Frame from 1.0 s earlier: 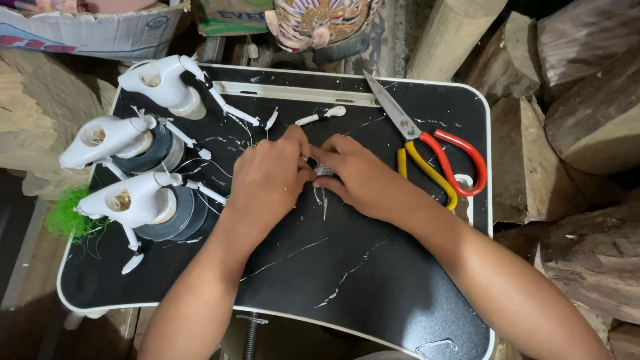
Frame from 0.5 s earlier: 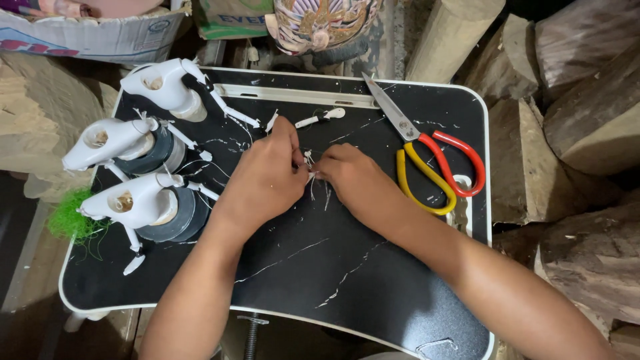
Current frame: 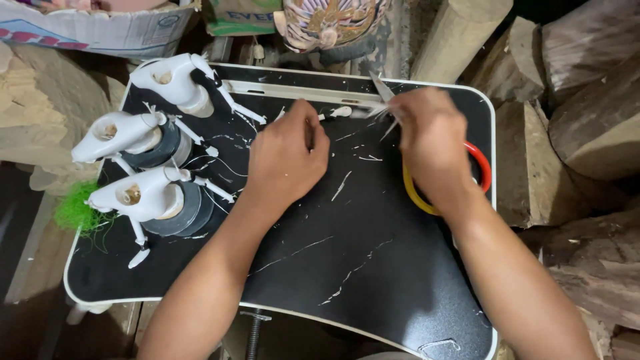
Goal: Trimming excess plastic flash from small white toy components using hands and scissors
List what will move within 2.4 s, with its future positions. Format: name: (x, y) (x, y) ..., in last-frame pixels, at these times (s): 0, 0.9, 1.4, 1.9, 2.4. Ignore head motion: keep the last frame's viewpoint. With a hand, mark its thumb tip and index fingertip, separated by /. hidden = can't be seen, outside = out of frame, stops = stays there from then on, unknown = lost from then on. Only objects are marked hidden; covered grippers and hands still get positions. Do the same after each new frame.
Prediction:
bundle of short white strands: (381, 112) (437, 102) (435, 101) (439, 104) (439, 104)
single short white strand: (341, 186) (347, 180) (350, 182) (354, 131) (358, 129)
left hand: (317, 130)/(311, 128) (341, 191)/(338, 186) (335, 185)/(335, 192) (339, 138)/(341, 139) (341, 136)/(341, 137)
right hand: (397, 106)/(391, 105) (438, 110)/(445, 99) (438, 103)/(432, 101) (378, 155)/(380, 148) (377, 163)/(382, 159)

